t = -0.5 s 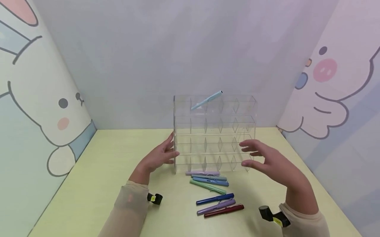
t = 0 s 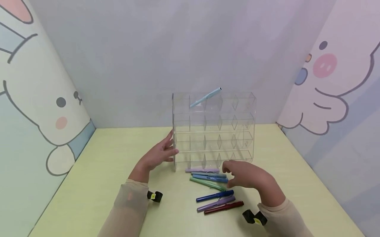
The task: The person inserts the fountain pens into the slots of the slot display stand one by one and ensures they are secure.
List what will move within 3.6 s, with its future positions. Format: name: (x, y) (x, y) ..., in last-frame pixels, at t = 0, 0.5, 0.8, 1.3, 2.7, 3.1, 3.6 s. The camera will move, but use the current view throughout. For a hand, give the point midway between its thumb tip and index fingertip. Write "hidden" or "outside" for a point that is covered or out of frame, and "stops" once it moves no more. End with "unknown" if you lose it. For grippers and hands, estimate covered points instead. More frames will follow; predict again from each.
medium blue fountain pen: (210, 178) (210, 178) (210, 179) (209, 180) (211, 168) (215, 164) (222, 157)
right hand: (227, 183) (225, 188) (225, 188) (225, 187) (218, 165) (223, 160) (232, 149)

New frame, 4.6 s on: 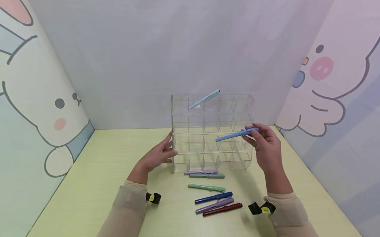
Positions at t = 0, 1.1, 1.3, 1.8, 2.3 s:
medium blue fountain pen: (237, 134) (252, 124) (254, 124) (253, 111) (247, 96)
right hand: (255, 128) (275, 125) (278, 123) (276, 110) (270, 92)

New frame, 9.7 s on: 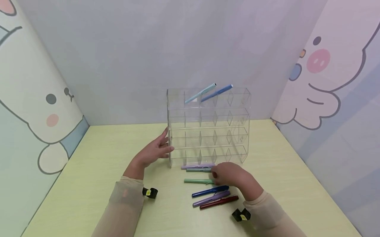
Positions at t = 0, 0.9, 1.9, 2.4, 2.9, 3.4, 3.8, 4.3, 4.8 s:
mint green fountain pen: (202, 181) (203, 182) (208, 171) (219, 165) (227, 157) (235, 140) (242, 131) (248, 124) (254, 107)
right hand: (218, 183) (217, 186) (217, 170) (221, 161) (230, 149) (245, 131) (258, 124) (267, 120) (274, 103)

